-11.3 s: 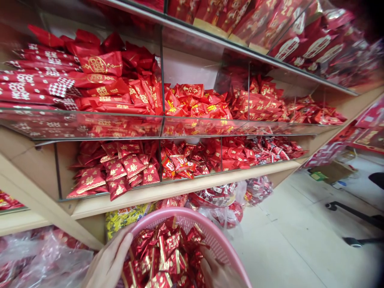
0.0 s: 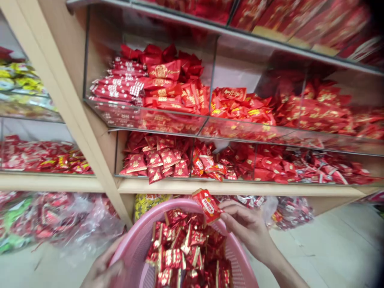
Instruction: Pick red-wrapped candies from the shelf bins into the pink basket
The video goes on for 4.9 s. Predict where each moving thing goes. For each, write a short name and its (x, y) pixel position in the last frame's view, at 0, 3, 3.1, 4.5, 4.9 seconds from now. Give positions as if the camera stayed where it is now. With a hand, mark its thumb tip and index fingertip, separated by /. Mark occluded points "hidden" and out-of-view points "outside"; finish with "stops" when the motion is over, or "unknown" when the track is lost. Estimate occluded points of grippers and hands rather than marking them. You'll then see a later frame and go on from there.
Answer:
pink plastic basket: hidden (197, 256) (194, 257) (171, 265) (180, 240)
red candy with white label: (208, 205) hidden hidden (184, 236) (184, 236)
right hand: (222, 215)/(219, 220) (232, 233)/(219, 216) (226, 228)/(212, 213) (217, 243)/(202, 217) (203, 231)/(192, 217)

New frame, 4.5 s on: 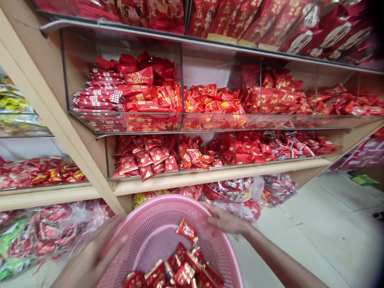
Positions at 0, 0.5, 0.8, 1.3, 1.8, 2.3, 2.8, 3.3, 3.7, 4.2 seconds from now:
pink plastic basket: (171, 246) (178, 227) (181, 213) (177, 217) (176, 222) (175, 233) (172, 231) (171, 219) (176, 217) (174, 214)
red candy with white label: hidden hidden hidden (203, 157) (214, 153) (190, 216) (188, 222) (190, 229) (190, 226) (190, 226)
left hand: (114, 253)/(112, 224) (182, 196)/(175, 201) (177, 193)/(169, 200) stops
right hand: (210, 222)/(196, 203) (197, 215)/(187, 205) (213, 171)/(214, 182) (207, 156)/(211, 165) (228, 155)/(226, 160) (197, 209)/(198, 224) (193, 215)/(197, 231) (205, 223)/(197, 223) (209, 160)/(204, 160) (202, 157)/(202, 158)

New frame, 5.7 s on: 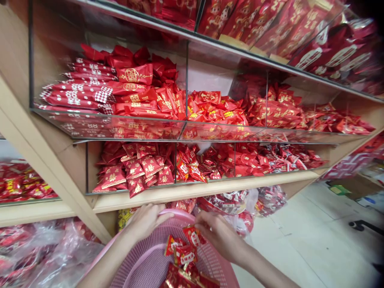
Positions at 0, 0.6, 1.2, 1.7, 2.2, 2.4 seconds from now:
pink plastic basket: (165, 254) (161, 243) (167, 259) (177, 261) (180, 245) (180, 247)
red candy with white label: (194, 235) (192, 261) (200, 276) (200, 276) hidden hidden
left hand: (173, 212)/(163, 218) (172, 212)/(162, 218) (174, 212)/(162, 220) (172, 222)/(160, 233) stops
right hand: (197, 223)/(198, 230) (185, 244)/(185, 250) (216, 243)/(207, 240) (219, 233)/(215, 228) (208, 185)/(204, 181) (209, 176)/(206, 177)

